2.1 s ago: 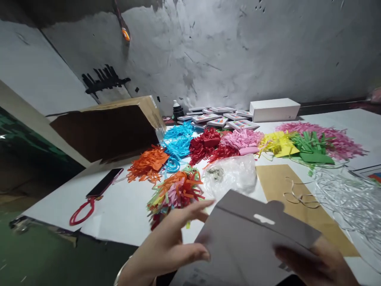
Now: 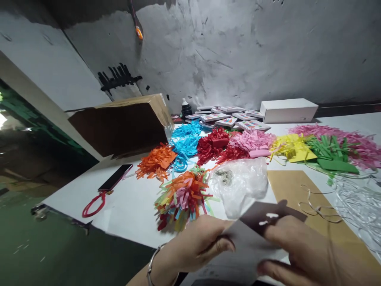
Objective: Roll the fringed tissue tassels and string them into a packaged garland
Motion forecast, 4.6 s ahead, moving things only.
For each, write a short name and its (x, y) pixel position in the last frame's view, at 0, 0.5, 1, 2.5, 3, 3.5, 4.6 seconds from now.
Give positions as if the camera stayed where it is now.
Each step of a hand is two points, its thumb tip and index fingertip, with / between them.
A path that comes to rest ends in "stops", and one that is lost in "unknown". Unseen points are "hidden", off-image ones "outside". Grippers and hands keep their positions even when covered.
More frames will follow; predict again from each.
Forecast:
white printed garland box: (247, 250) (246, 254) (244, 240) (240, 242) (264, 220) (251, 241) (243, 247)
left hand: (240, 253)/(236, 258) (248, 272)/(242, 223) (216, 224)/(225, 220) (212, 219)/(216, 225) (227, 232)/(230, 216) (221, 225)/(234, 221) (213, 219)/(220, 213)

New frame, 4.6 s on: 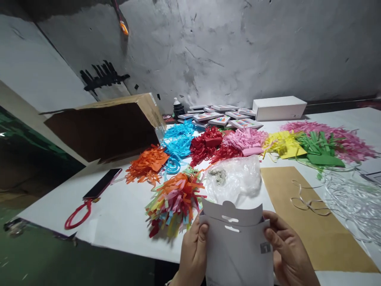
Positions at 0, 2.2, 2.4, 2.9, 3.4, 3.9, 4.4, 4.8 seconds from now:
white printed garland box: (236, 250) (243, 252) (238, 258) (237, 269) (237, 271) (236, 266) (236, 263) (237, 262)
left hand: (205, 223)/(213, 216) (209, 232)/(215, 229) (202, 239)/(216, 245) (218, 242)/(227, 234) (224, 237)/(225, 220) (226, 224)/(227, 210) stops
right hand: (265, 229)/(261, 221) (267, 232)/(265, 225) (270, 241)/(261, 231) (248, 238)/(234, 225) (245, 230)/(231, 222) (243, 219)/(234, 217) (243, 218)/(230, 212) (243, 215)/(233, 213)

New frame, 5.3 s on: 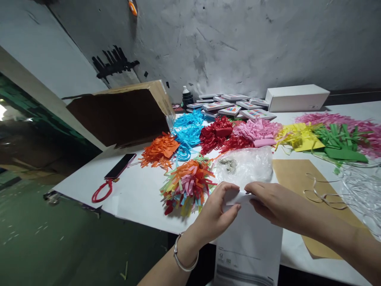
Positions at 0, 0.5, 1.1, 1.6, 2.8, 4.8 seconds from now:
white printed garland box: (249, 241) (249, 240) (251, 241) (251, 242) (250, 241) (245, 178)
left hand: (238, 206)/(240, 190) (238, 207)/(240, 187) (243, 206)/(243, 190) (242, 204)/(245, 190) (232, 192)/(235, 196) (295, 212)/(299, 214)
right hand: (256, 200)/(248, 199) (255, 198)/(249, 198) (258, 202)/(255, 203) (256, 198)/(252, 199) (271, 202)/(273, 220) (321, 239)/(313, 227)

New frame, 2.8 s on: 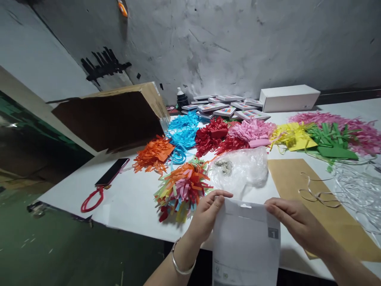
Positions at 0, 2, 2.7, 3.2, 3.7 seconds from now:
white printed garland box: (246, 246) (241, 180) stops
brown paper envelope: (310, 203) (305, 194) (303, 193) (295, 197) (300, 192)
left hand: (227, 197)/(231, 200) (291, 213)/(295, 215) (285, 213)/(292, 215) (287, 206)/(289, 208) (283, 201)/(305, 220)
right hand: (267, 205)/(269, 223) (317, 240)/(309, 228) (332, 228)/(347, 217) (311, 231)/(307, 223) (313, 230)/(311, 217)

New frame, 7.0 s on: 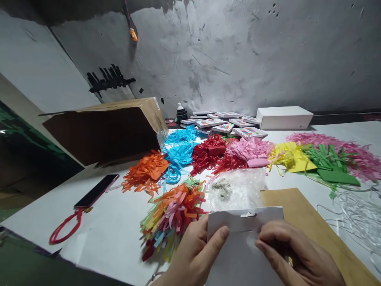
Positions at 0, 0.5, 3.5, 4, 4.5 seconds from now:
white printed garland box: (241, 253) (244, 256) (281, 215) (281, 215) (267, 207)
multicolored tissue tassel bunch: (173, 216) (173, 216) (247, 248) (304, 271) outside
left hand: (229, 229)/(233, 237) (234, 234)/(242, 233) (249, 263)/(240, 218) (287, 252)/(287, 241) (289, 240)/(302, 212)

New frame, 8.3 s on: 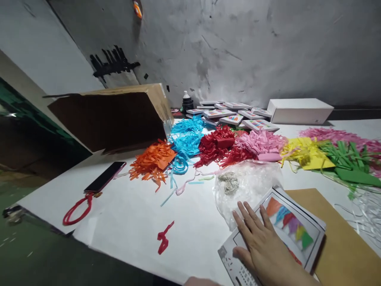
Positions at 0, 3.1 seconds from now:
white printed garland box: (280, 237) outside
left hand: (240, 265)/(247, 264) (219, 246)/(225, 242)
right hand: (234, 245)/(230, 213) (291, 280)/(291, 260)

